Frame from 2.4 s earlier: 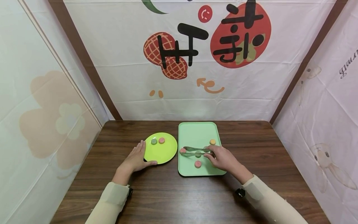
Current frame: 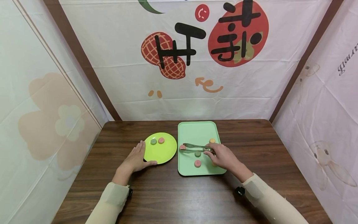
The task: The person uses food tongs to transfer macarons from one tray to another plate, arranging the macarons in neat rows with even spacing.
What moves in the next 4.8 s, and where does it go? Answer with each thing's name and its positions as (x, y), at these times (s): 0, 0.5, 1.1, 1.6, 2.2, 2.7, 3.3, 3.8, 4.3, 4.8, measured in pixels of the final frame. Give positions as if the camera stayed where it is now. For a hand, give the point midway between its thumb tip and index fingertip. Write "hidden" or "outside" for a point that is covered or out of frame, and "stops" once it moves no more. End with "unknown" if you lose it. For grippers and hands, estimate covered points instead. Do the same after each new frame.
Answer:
metal food tongs: (197, 149) (197, 147) (195, 146) (192, 145) (190, 144) (187, 143) (185, 142) stops
pink macaron: (182, 147) (182, 146) (180, 145) (178, 144) (175, 143) (173, 142) (170, 141) stops
right hand: (197, 151) (196, 151) (195, 148) (192, 147) (189, 145) (186, 144) (183, 144) (180, 144) stops

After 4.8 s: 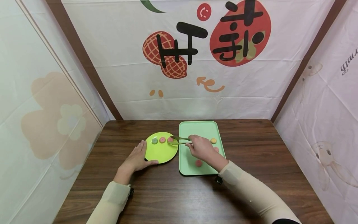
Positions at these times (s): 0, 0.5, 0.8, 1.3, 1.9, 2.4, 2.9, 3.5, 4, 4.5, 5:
metal food tongs: (184, 141) (184, 141) (184, 141) (184, 141) (183, 142) (184, 142) (188, 143) (193, 143) (199, 142) (204, 143) (208, 146)
right hand: (180, 143) (179, 143) (179, 143) (179, 143) (179, 144) (181, 144) (185, 145) (191, 146) (198, 146) (203, 147) (207, 150)

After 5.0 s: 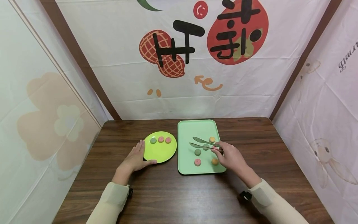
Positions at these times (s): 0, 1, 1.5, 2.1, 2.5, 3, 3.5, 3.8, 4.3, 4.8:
metal food tongs: (206, 145) (211, 151) (213, 152) (213, 154) (213, 154) (213, 153) (213, 153) (211, 152) (208, 151) (203, 150)
green macaron: (197, 152) (197, 152) (197, 152) (197, 152) (198, 152) (197, 152) (197, 151) (195, 151) (192, 149) (188, 148)
right hand: (205, 150) (211, 155) (213, 155) (214, 156) (214, 156) (213, 155) (212, 156) (211, 156) (208, 153) (204, 152)

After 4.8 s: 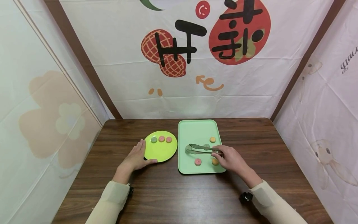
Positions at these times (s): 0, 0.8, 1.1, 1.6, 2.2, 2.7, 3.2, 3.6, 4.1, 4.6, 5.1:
metal food tongs: (204, 150) (198, 149) (195, 148) (189, 148) (182, 147) (177, 146) (174, 146) (171, 145) (169, 146) stops
green macaron: (189, 148) (182, 146) (180, 146) (174, 146) (166, 145) (162, 145) (158, 144) (156, 144) (154, 146) stops
right hand: (204, 152) (198, 150) (196, 150) (190, 150) (182, 148) (177, 148) (172, 148) (169, 148) (167, 147) stops

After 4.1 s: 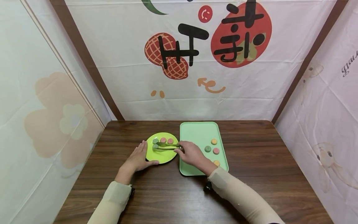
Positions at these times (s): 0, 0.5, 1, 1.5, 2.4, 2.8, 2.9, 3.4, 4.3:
metal food tongs: (171, 147) (169, 147) (169, 147) (170, 147) (174, 146) (181, 146) (183, 146) (188, 145) (197, 145)
right hand: (168, 148) (167, 149) (167, 149) (167, 149) (173, 148) (180, 148) (181, 148) (187, 148) (195, 148)

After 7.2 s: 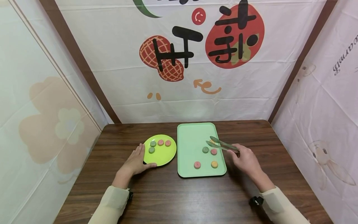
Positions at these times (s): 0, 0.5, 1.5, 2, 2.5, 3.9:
metal food tongs: (223, 146) (225, 146) (224, 146) (225, 147) (224, 146) (213, 147)
yellow macaron: (211, 142) (211, 142) (211, 142) (211, 142) (211, 141) (200, 141)
right hand: (222, 149) (224, 149) (222, 149) (222, 150) (222, 149) (213, 150)

